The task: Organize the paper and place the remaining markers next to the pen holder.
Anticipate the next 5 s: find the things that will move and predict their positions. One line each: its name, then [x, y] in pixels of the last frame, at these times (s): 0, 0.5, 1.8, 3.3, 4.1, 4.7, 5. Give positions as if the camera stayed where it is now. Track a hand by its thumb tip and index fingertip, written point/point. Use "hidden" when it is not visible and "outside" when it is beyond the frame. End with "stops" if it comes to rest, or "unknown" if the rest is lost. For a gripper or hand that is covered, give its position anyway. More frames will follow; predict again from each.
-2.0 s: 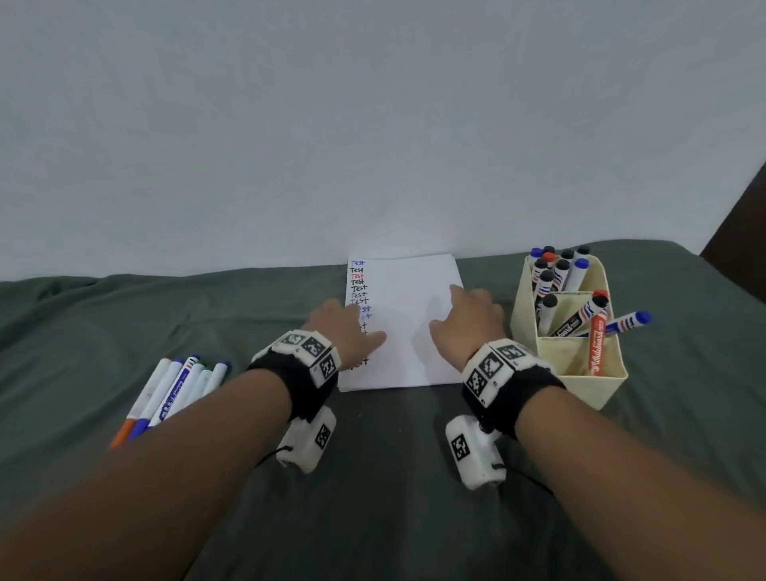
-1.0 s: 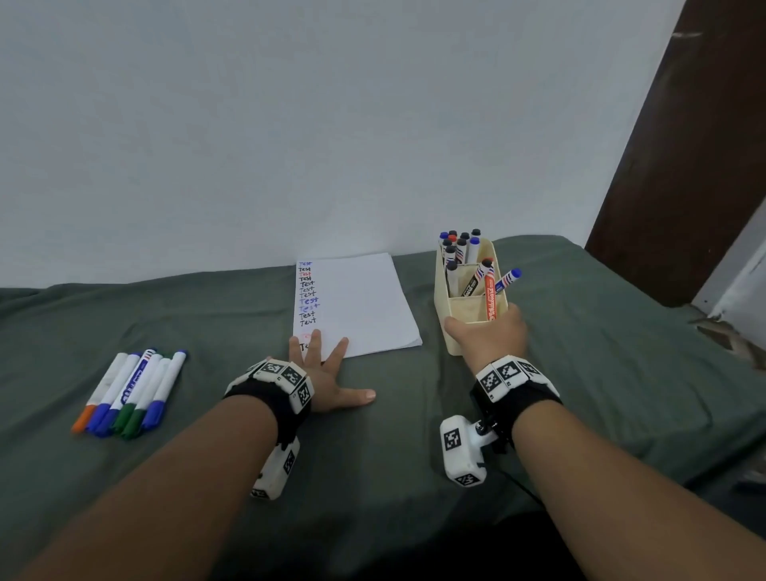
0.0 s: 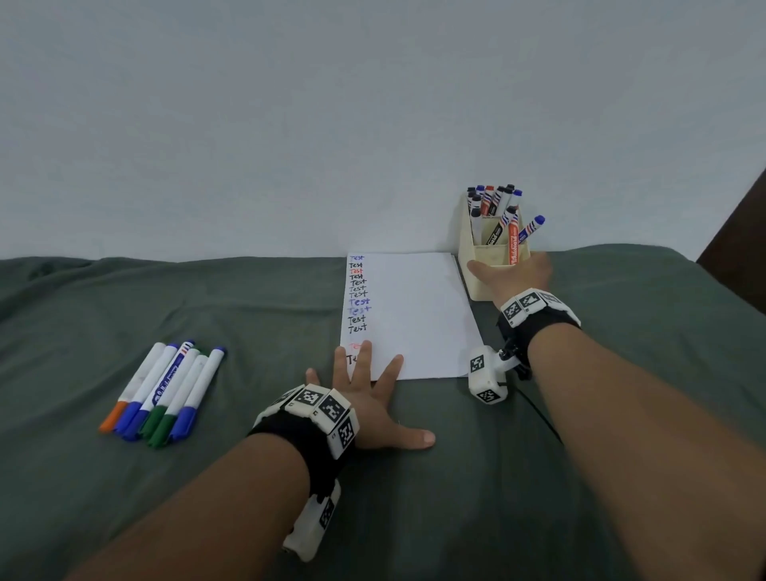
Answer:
bunch of white markers with colored caps: [165, 391] [165, 391] hidden [163, 368] [225, 329] [453, 315] [462, 324]
left hand: [435, 441]/[398, 358] [435, 442]/[398, 359] [267, 379]/[215, 315] [163, 369]/[179, 330] [239, 341]/[227, 300] [454, 309]/[456, 281] [495, 331]/[458, 298]
right hand: [470, 263]/[518, 265] [464, 264]/[520, 262] [391, 407]/[419, 357] [387, 401]/[416, 350] [394, 392]/[418, 335] [495, 399]/[532, 352] [490, 401]/[526, 351]

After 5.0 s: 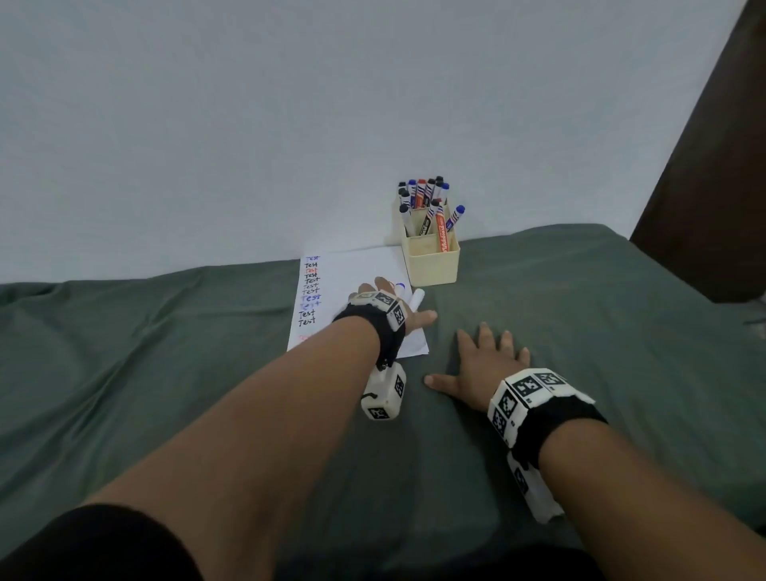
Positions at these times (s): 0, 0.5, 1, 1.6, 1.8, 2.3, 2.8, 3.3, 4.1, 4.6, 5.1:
bunch of white markers with colored caps: [403, 310] [384, 319] [377, 313] [396, 318] [405, 314] [434, 307] [449, 306] stops
left hand: [431, 313]/[399, 287] [359, 343]/[329, 319] [313, 404]/[271, 333] stops
right hand: [426, 377]/[463, 329] [422, 361]/[458, 318] [317, 330]/[341, 289] [350, 323]/[372, 302] [354, 322]/[380, 294] [423, 318]/[424, 291] [434, 321]/[452, 288] [434, 310]/[426, 291] [420, 310]/[426, 292] [432, 311]/[440, 289] [424, 317]/[446, 293]

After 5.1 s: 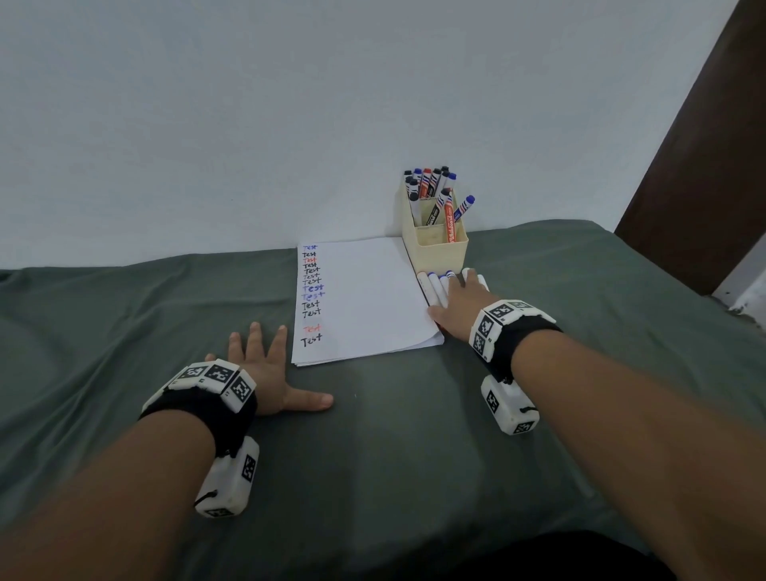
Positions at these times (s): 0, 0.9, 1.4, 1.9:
right hand: [435, 308]/[453, 284] [431, 301]/[460, 283] [432, 302]/[447, 277] [433, 302]/[440, 276]

